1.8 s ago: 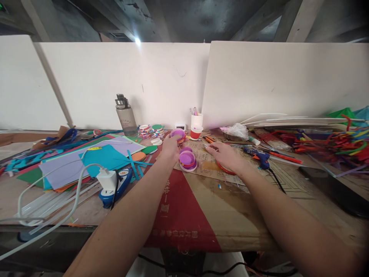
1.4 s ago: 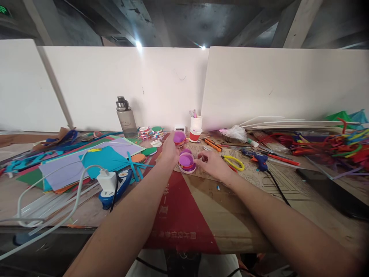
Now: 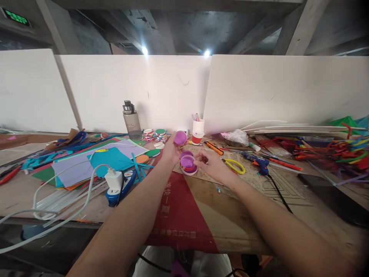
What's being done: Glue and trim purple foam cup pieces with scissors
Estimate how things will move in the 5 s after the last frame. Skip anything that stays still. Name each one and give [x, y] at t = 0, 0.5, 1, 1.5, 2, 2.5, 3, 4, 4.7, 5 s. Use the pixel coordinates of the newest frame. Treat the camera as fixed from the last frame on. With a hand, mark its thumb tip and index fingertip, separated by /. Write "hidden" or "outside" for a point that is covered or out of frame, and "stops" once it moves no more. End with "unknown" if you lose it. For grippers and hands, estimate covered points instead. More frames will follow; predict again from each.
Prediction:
large purple foam cup with red rim: [180, 138] [181, 139] [186, 142] [196, 146] [200, 145] [204, 145] [178, 138] [180, 142] [195, 140] [203, 142]
small purple foam cup with red rim: [187, 162] [187, 162] [205, 161] [203, 165] stops
left hand: [177, 130]/[180, 134] [179, 131]/[182, 135] [181, 133]/[185, 137] [197, 135]/[200, 143] [196, 132]/[203, 144] [206, 142]/[209, 145] [186, 139]/[176, 131] [184, 147]/[179, 136] [192, 134]/[196, 141] [207, 149]/[206, 142]
right hand: [193, 163]/[193, 161] [184, 173]/[186, 153] [200, 164]/[204, 154] [206, 145]/[203, 146] [206, 144]/[205, 150] [206, 143]/[208, 152] [179, 170]/[180, 158] [112, 229]/[123, 227] [201, 140]/[201, 136] [207, 139]/[203, 139]

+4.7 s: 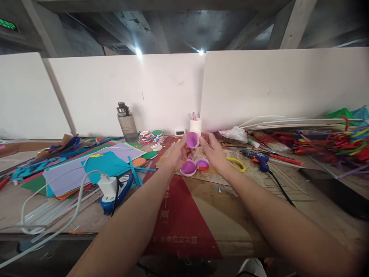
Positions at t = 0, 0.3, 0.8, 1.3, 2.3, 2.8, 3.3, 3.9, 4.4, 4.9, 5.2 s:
scissors with orange and yellow handles: [229, 162] [229, 162] [229, 162] [229, 162] [219, 159] [219, 147] [211, 154] stops
large purple foam cup with red rim: [192, 140] [200, 141] [201, 140] [190, 140] [185, 142] [187, 143] stops
left hand: [189, 133]/[193, 141] [205, 148]/[204, 141] [201, 145]/[200, 137] [194, 137]/[191, 137] [191, 139]/[185, 139] [194, 141]/[188, 139] [195, 141]/[190, 140] [197, 143]/[190, 143] stops
right hand: [199, 139]/[198, 135] [204, 139]/[201, 138] [203, 139]/[201, 140] [191, 146]/[195, 151] [220, 163]/[221, 160] [217, 153]/[214, 137] [207, 158]/[205, 146] [210, 158]/[204, 146] stops

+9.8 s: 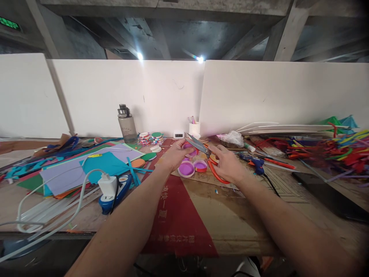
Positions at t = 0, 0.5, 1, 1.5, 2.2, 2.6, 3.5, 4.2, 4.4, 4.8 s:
scissors with orange and yellow handles: [209, 155] [209, 155] [209, 156] [209, 155] [209, 155] [208, 156] [215, 153] [218, 147] stops
left hand: [197, 149]/[195, 143] [196, 147]/[193, 144] [196, 148]/[193, 144] [196, 149]/[192, 145] [197, 150]/[193, 146] [196, 150]/[194, 146] [197, 146]/[192, 143] [197, 142]/[190, 141] [199, 145]/[192, 143] [204, 147]/[196, 145]
right hand: [209, 161]/[205, 148] [210, 160]/[205, 147] [210, 161]/[204, 147] [210, 160]/[205, 147] [209, 160]/[205, 147] [210, 160]/[205, 147] [207, 154]/[208, 147] [208, 149]/[210, 146] [207, 148]/[210, 146] [211, 145]/[211, 144]

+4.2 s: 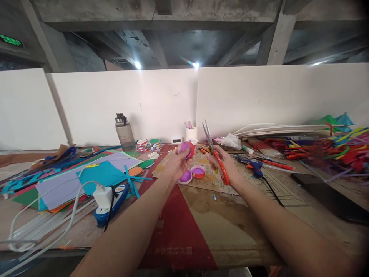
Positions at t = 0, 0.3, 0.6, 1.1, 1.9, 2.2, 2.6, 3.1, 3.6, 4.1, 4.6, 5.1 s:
scissors with orange and yellow handles: [214, 152] [215, 152] [216, 152] [215, 153] [211, 154] [207, 157] [205, 160] [206, 160] [206, 159] [206, 160] [207, 160] [213, 156]
large purple foam cup with red rim: [186, 150] [189, 153] [192, 155] [198, 159] [193, 152] [189, 151] stops
left hand: [193, 148]/[187, 148] [195, 151]/[189, 149] [200, 153]/[193, 151] [205, 163]/[202, 157] [196, 148]/[195, 148] [194, 149]/[191, 146] [196, 152]/[191, 149] stops
right hand: [204, 155]/[206, 151] [202, 154]/[206, 151] [206, 152]/[207, 150] [203, 154]/[207, 147] [202, 156]/[203, 147] [203, 161]/[201, 151] [203, 164]/[201, 151] [203, 165]/[202, 151] [202, 165]/[202, 152] [203, 166]/[201, 152] [202, 166]/[202, 152] [204, 158]/[204, 154]

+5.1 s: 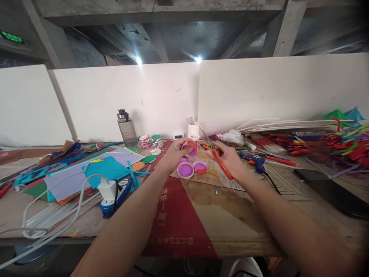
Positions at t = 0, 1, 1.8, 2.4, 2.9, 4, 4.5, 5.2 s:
scissors with orange and yellow handles: [214, 152] [214, 152] [208, 155] [208, 154] [208, 155] [218, 162] [222, 163] [225, 169]
large purple foam cup with red rim: [190, 148] [194, 147] [189, 147] [189, 148] [188, 149] [181, 146] [177, 143] [180, 144]
left hand: [196, 148]/[194, 145] [198, 151]/[197, 145] [197, 148]/[194, 143] [196, 148]/[192, 144] [195, 150]/[193, 146] [187, 144]/[183, 141] [183, 140]/[179, 141] [181, 138]/[179, 141]
right hand: [206, 153]/[205, 149] [201, 155]/[203, 146] [206, 159]/[203, 148] [208, 159]/[203, 148] [208, 160]/[203, 148] [221, 166]/[221, 164] [223, 167]/[222, 161] [190, 178]/[186, 161]

